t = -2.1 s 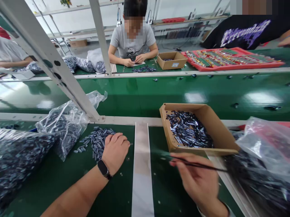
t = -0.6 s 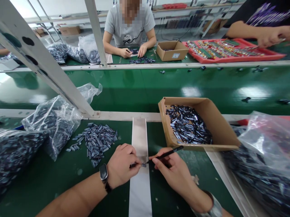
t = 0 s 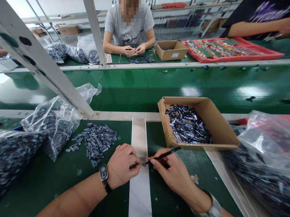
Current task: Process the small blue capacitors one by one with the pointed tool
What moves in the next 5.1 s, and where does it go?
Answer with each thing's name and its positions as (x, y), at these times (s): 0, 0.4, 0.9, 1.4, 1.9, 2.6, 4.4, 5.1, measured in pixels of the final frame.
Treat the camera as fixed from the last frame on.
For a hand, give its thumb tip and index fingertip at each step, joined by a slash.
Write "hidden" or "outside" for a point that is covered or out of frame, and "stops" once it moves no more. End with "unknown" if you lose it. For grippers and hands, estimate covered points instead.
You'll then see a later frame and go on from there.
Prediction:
black pointed tweezers: (163, 156) (164, 155) (166, 154) (165, 154) (162, 155) (162, 154) (242, 170) (166, 156)
left hand: (137, 163)/(139, 166) (139, 163)/(136, 167) (140, 165)/(138, 168) (137, 163)/(140, 164) (136, 163)/(138, 168) (137, 162)/(139, 166) (113, 139)/(116, 137) (138, 167)/(140, 165)
right hand: (149, 158)/(155, 158) (151, 157)/(155, 157) (154, 155)/(159, 156) (152, 155)/(158, 155) (149, 156)/(156, 155) (149, 156)/(155, 156) (182, 154)/(180, 145) (154, 157)/(156, 158)

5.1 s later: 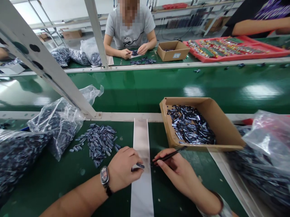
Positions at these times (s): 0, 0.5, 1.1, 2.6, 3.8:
black pointed tweezers: (169, 156) (167, 154) (165, 153) (165, 156) (219, 162)
left hand: (141, 168)/(142, 165) (139, 164)/(141, 167) (139, 164)/(141, 167) (141, 165)/(141, 168) (112, 140)/(117, 138)
right hand: (156, 158)/(158, 158) (154, 158)/(157, 159) (152, 156)/(157, 158) (151, 158)/(155, 160) (193, 152)/(208, 155)

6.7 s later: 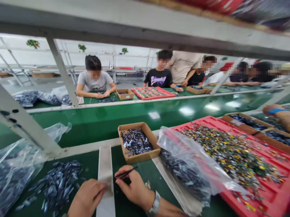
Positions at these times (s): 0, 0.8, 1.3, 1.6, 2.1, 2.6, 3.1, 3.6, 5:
black pointed tweezers: (126, 173) (122, 173) (121, 172) (123, 170) (120, 174) (121, 175) (118, 175) (119, 177) (122, 173)
small blue capacitor: hidden (106, 191) (106, 190) (107, 191) (107, 192) (107, 191) (109, 192) (110, 192) (106, 197)
left hand: (104, 189)/(107, 186) (101, 191)/(105, 192) (101, 190)/(105, 192) (101, 190)/(105, 193) (103, 191)/(106, 194) (103, 190)/(106, 194) (100, 195)/(106, 195) (100, 193)/(106, 192) (100, 192)/(105, 191)
right hand: (117, 185)/(117, 174) (114, 177)/(118, 177) (113, 177)/(119, 176) (114, 174)/(121, 174) (110, 179)/(119, 177) (111, 179)/(118, 179) (107, 184)/(116, 178) (107, 188)/(115, 179) (113, 179)/(118, 178)

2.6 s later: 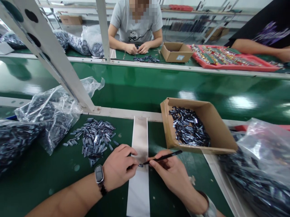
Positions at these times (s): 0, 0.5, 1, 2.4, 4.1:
left hand: (136, 162)/(138, 167) (130, 162)/(136, 164) (130, 160)/(136, 161) (131, 161)/(136, 162) (134, 162)/(136, 164)
right hand: (150, 158)/(155, 158) (146, 163)/(153, 158) (146, 168)/(153, 159) (153, 160)/(156, 159) (151, 163)/(159, 155)

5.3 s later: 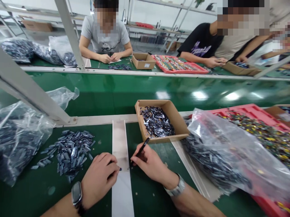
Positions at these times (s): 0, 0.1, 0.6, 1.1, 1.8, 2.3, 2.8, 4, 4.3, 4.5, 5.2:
black pointed tweezers: (140, 152) (141, 150) (136, 154) (135, 155) (135, 155) (133, 156) (136, 157) (142, 155) (181, 145) (156, 149) (141, 153)
small blue capacitor: hidden hidden hidden hidden hidden hidden hidden hidden hidden (116, 157) (121, 163)
left hand: (114, 167)/(119, 172) (115, 167)/(119, 172) (116, 168)/(120, 171) (118, 168)/(121, 171) (118, 168)/(120, 171) (116, 166)/(118, 172) (112, 169)/(121, 168) (105, 157)/(108, 159) (89, 145)/(92, 148) (108, 156)/(112, 158) (116, 162)/(119, 166)
right hand: (130, 158)/(136, 154) (131, 156)/(138, 152) (127, 156)/(134, 154) (125, 157)/(132, 155) (126, 159)/(131, 157) (126, 162)/(131, 156) (127, 164)/(133, 160) (133, 156)/(138, 155) (163, 138)/(163, 137) (146, 151)/(149, 148) (133, 158)/(137, 156)

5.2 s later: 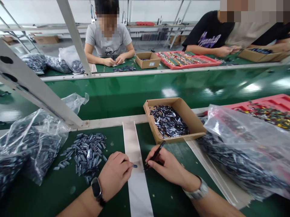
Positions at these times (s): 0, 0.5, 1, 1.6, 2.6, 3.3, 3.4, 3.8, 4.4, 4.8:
black pointed tweezers: (155, 155) (155, 153) (153, 154) (150, 152) (149, 155) (175, 150) (203, 148) (176, 152) (158, 150) (159, 150)
left hand: (129, 164)/(132, 168) (130, 165)/(132, 170) (130, 165)/(132, 171) (130, 166)/(131, 171) (131, 167)/(132, 172) (110, 153)/(116, 148) (99, 148)/(107, 144) (117, 155)/(119, 158) (131, 166)/(133, 167) (131, 165)/(132, 169)
right hand: (147, 160)/(151, 157) (146, 159)/(150, 157) (144, 159)/(150, 157) (140, 155)/(148, 154) (140, 157)/(145, 157) (160, 148)/(165, 149) (178, 142)/(186, 144) (161, 153)/(166, 151) (148, 155)/(151, 153) (147, 151)/(154, 151)

